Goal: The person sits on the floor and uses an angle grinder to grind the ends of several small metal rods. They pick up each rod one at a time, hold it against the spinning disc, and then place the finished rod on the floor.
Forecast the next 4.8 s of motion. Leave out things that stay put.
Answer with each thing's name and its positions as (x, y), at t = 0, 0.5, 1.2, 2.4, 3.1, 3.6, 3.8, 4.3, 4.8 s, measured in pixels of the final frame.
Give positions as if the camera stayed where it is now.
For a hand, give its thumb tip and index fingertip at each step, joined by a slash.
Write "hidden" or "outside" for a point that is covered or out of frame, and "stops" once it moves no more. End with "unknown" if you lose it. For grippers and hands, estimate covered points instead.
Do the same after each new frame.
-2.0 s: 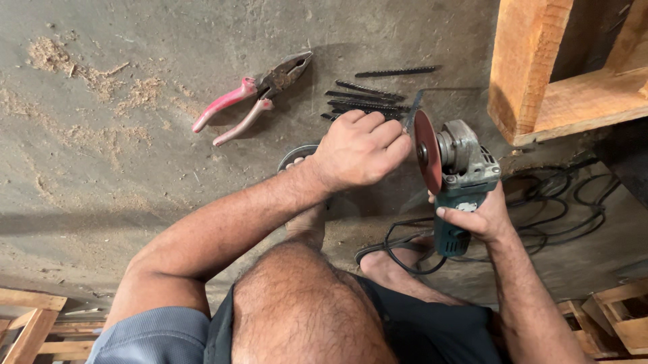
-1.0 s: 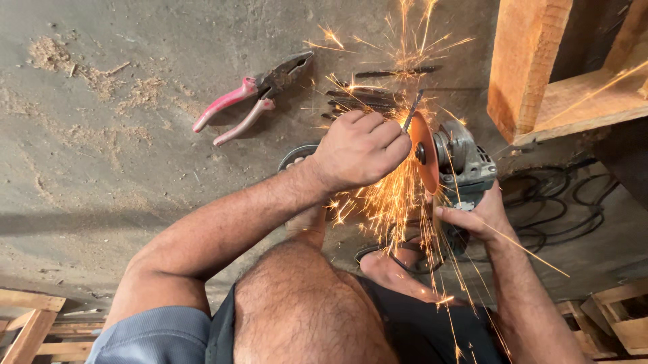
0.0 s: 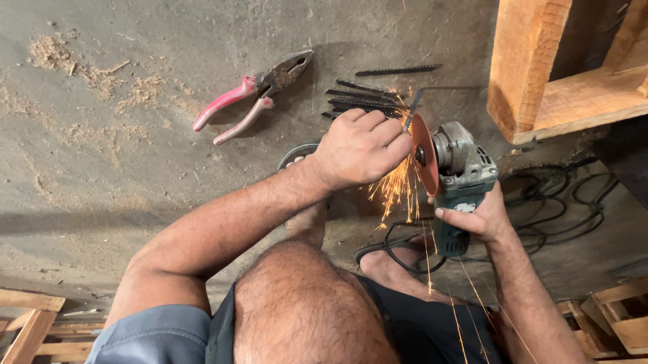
teal angle grinder with red disc: (457, 185) (457, 183) (456, 185) (638, 319) (611, 322) (602, 315) (601, 310) (583, 285) (578, 268)
thin dark serrated metal blade: (413, 109) (412, 110) (412, 107) (524, 224) (633, 270) (581, 238) (560, 232) (525, 187) (536, 191)
left hand: (395, 153)/(395, 143) (394, 153)/(395, 142) (395, 153)/(394, 142) (488, 226)/(493, 218) (517, 263)/(539, 255) (482, 237)/(503, 224) (467, 230)/(486, 217) (449, 194)/(465, 179) (443, 203)/(458, 189)
right hand: (442, 212)/(441, 181) (438, 211)/(441, 179) (441, 212)/(440, 183) (627, 350)/(612, 280) (600, 354)/(585, 285) (595, 346)/(579, 278) (591, 343)/(578, 276) (575, 312)/(564, 261) (571, 286)/(555, 252)

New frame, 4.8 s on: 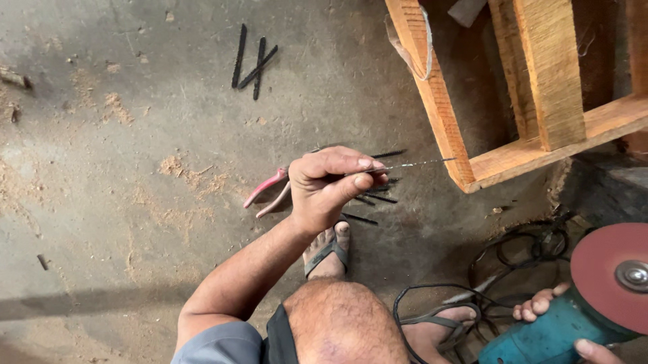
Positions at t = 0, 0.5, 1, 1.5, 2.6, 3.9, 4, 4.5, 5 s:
teal angle grinder with red disc: (584, 308) (524, 278) (503, 248) (495, 239) (492, 236) (455, 222) (436, 211) (410, 181) (406, 180)
thin dark serrated metal blade: (407, 165) (462, 185) (458, 170) (451, 163) (447, 162) (355, 135) (350, 138) (337, 138) (335, 136)
left hand: (367, 181)/(368, 168) (441, 202)/(440, 196) (437, 192)/(441, 188) (436, 184)/(436, 184) (433, 196)/(433, 189) (349, 157)/(348, 153) (342, 160)/(343, 154) (329, 168)/(327, 160) (329, 166)/(325, 160)
right hand: (584, 328)/(559, 297) (521, 302)/(506, 262) (489, 274)/(484, 243) (481, 263)/(478, 232) (478, 260)/(478, 228) (445, 252)/(439, 220) (427, 236)/(421, 212) (403, 208)/(398, 190) (398, 205)/(393, 186)

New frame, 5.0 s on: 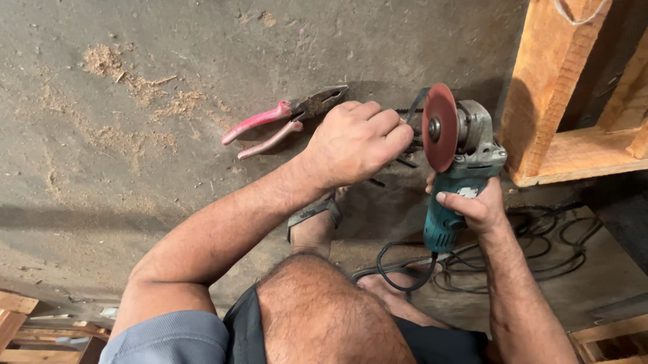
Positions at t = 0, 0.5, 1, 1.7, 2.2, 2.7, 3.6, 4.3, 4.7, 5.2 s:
teal angle grinder with red disc: (462, 169) (461, 167) (462, 165) (464, 165) (463, 162) (463, 163) (462, 161) (512, 214) (593, 252) (573, 219)
thin dark serrated metal blade: (415, 106) (414, 106) (414, 106) (415, 105) (414, 103) (413, 103) (399, 85) (463, 121) (565, 165) (552, 152)
left hand: (394, 146)/(392, 138) (394, 146)/(392, 137) (393, 144)/(392, 136) (392, 143)/(391, 134) (392, 144)/(388, 135) (390, 142)/(389, 133) (375, 124)/(380, 112) (411, 156)/(419, 149) (508, 183)/(519, 178) (503, 184)/(505, 177)
right hand: (444, 196)/(441, 170) (444, 195)/(439, 168) (447, 194)/(442, 166) (446, 192)/(442, 166) (447, 193)/(449, 158) (447, 192)/(444, 165) (443, 191)/(442, 162) (498, 255)/(490, 201) (555, 276)/(572, 234) (538, 244)/(562, 201)

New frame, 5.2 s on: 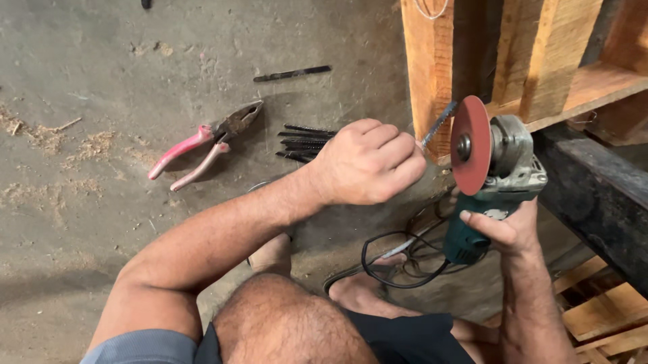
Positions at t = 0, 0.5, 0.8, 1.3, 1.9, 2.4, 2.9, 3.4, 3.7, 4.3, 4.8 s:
teal angle grinder with red disc: (492, 184) (493, 179) (492, 179) (491, 175) (491, 170) (509, 170) (526, 202) (529, 227) (533, 238) (526, 243) (534, 230)
thin dark serrated metal blade: (437, 124) (432, 123) (430, 123) (428, 123) (426, 121) (426, 122) (422, 118) (416, 121) (417, 121) (409, 119) (377, 99)
left hand: (407, 164)/(405, 157) (405, 167)/(402, 158) (403, 166)/(402, 157) (402, 168)/(403, 158) (401, 165)/(402, 155) (396, 162)/(400, 151) (387, 138)/(386, 128) (382, 133)/(381, 127) (383, 135)/(381, 129) (382, 131)/(381, 124) (354, 121)/(352, 112)
right hand: (470, 215)/(479, 170) (468, 209)/(473, 171) (468, 209)/(471, 172) (466, 205)/(470, 169) (470, 203)/(476, 163) (486, 203)/(492, 161) (504, 237)/(506, 191) (508, 261)/(505, 211) (511, 274)/(503, 233) (505, 279)/(495, 242) (521, 266)/(512, 229)

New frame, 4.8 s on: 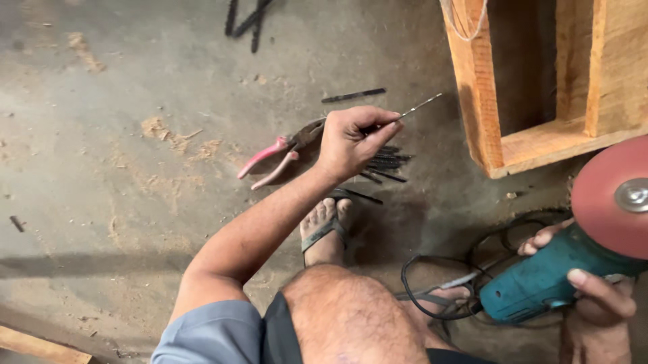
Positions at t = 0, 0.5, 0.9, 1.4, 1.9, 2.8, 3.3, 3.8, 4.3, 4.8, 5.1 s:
teal angle grinder with red disc: (592, 243) (579, 227) (547, 213) (531, 214) (529, 213) (513, 203) (511, 201) (510, 198) (512, 195) (557, 214) (560, 254)
thin dark serrated metal blade: (417, 106) (431, 122) (462, 120) (460, 121) (465, 122) (468, 127) (464, 126) (466, 124) (466, 123) (463, 131) (280, 26)
left hand: (396, 126)/(394, 118) (403, 133)/(402, 123) (422, 132)/(423, 121) (424, 135)/(425, 124) (428, 139)/(432, 128) (446, 174)/(444, 165) (447, 174)/(442, 164) (449, 175)/(444, 164) (448, 177)/(442, 167) (425, 158)/(416, 158) (274, 56)/(273, 55)
right hand: (575, 280)/(566, 241) (554, 263)/(551, 221) (525, 246)/(528, 196) (509, 249)/(509, 201) (507, 248)/(505, 202) (492, 235)/(499, 192) (489, 235)/(495, 191) (489, 235)/(494, 189) (489, 231)/(498, 181) (532, 249)/(538, 198) (567, 262)/(563, 219)

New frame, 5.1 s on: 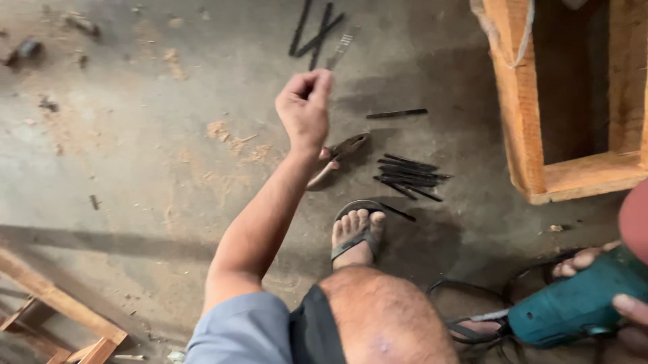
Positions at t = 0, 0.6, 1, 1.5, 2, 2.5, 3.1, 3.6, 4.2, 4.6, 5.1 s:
teal angle grinder with red disc: (602, 283) outside outside (503, 179) (364, 29) (561, 118) outside outside outside outside outside
left hand: (333, 73)/(332, 72) (479, 301)/(515, 238) (473, 306)/(520, 289) (442, 279)/(447, 243) (376, 191)/(388, 151) (508, 243)/(505, 199) outside outside outside (528, 161)/(508, 119) (472, 138)/(473, 121)
right hand: (610, 291)/(607, 248) outside/(623, 210) (647, 299)/(606, 231) (488, 233)/(492, 182) (591, 307)/(590, 299) (558, 266)/(589, 199) outside (590, 339)/(580, 283) unknown

